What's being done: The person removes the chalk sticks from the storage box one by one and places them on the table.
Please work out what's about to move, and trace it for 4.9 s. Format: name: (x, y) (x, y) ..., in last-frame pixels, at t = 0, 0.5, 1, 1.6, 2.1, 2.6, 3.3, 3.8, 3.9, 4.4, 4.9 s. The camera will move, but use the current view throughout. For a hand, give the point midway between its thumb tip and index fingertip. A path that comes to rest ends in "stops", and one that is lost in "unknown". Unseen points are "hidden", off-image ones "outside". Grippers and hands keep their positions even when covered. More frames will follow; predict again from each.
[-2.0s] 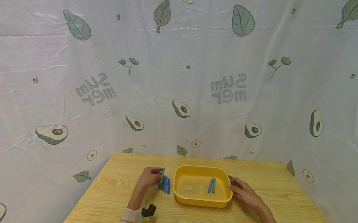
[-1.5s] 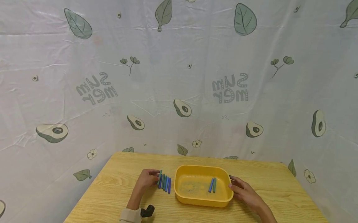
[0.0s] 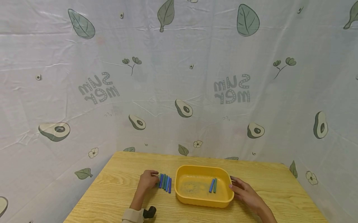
left hand: (162, 176) (163, 171) (174, 167) (189, 168) (199, 172) (206, 173) (213, 177) (217, 179) (217, 180) (217, 182) (216, 184)

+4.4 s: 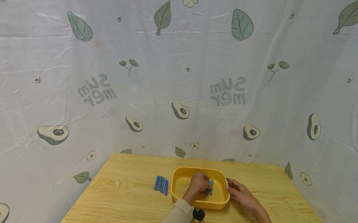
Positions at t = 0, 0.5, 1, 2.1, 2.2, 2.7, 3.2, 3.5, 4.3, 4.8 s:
blue chalk stick: (209, 188) (209, 187) (209, 186) (202, 180) (201, 179) (191, 176) (180, 173) (173, 172) (157, 174) (154, 178)
left hand: (214, 184) (213, 185) (213, 185) (207, 177) (206, 176) (196, 173) (185, 170) (178, 170) (161, 171) (158, 175)

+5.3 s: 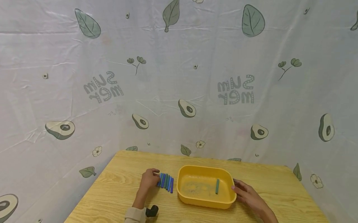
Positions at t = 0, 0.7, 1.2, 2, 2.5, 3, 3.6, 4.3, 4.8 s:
left hand: (163, 175) (164, 173) (173, 168) (195, 165) (205, 169) (213, 173) (220, 176) (220, 182) (220, 182)

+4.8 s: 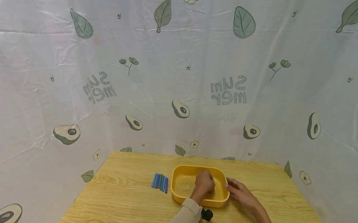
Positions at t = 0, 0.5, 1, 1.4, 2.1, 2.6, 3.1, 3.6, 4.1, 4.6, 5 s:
green chalk stick: (212, 185) (212, 184) (211, 183) (207, 179) (193, 174) (181, 170) (166, 170) (160, 172) (154, 174) (151, 177) (151, 179)
left hand: (213, 182) (215, 184) (215, 180) (211, 176) (198, 171) (185, 167) (171, 168) (163, 169) (157, 171) (155, 174) (155, 175)

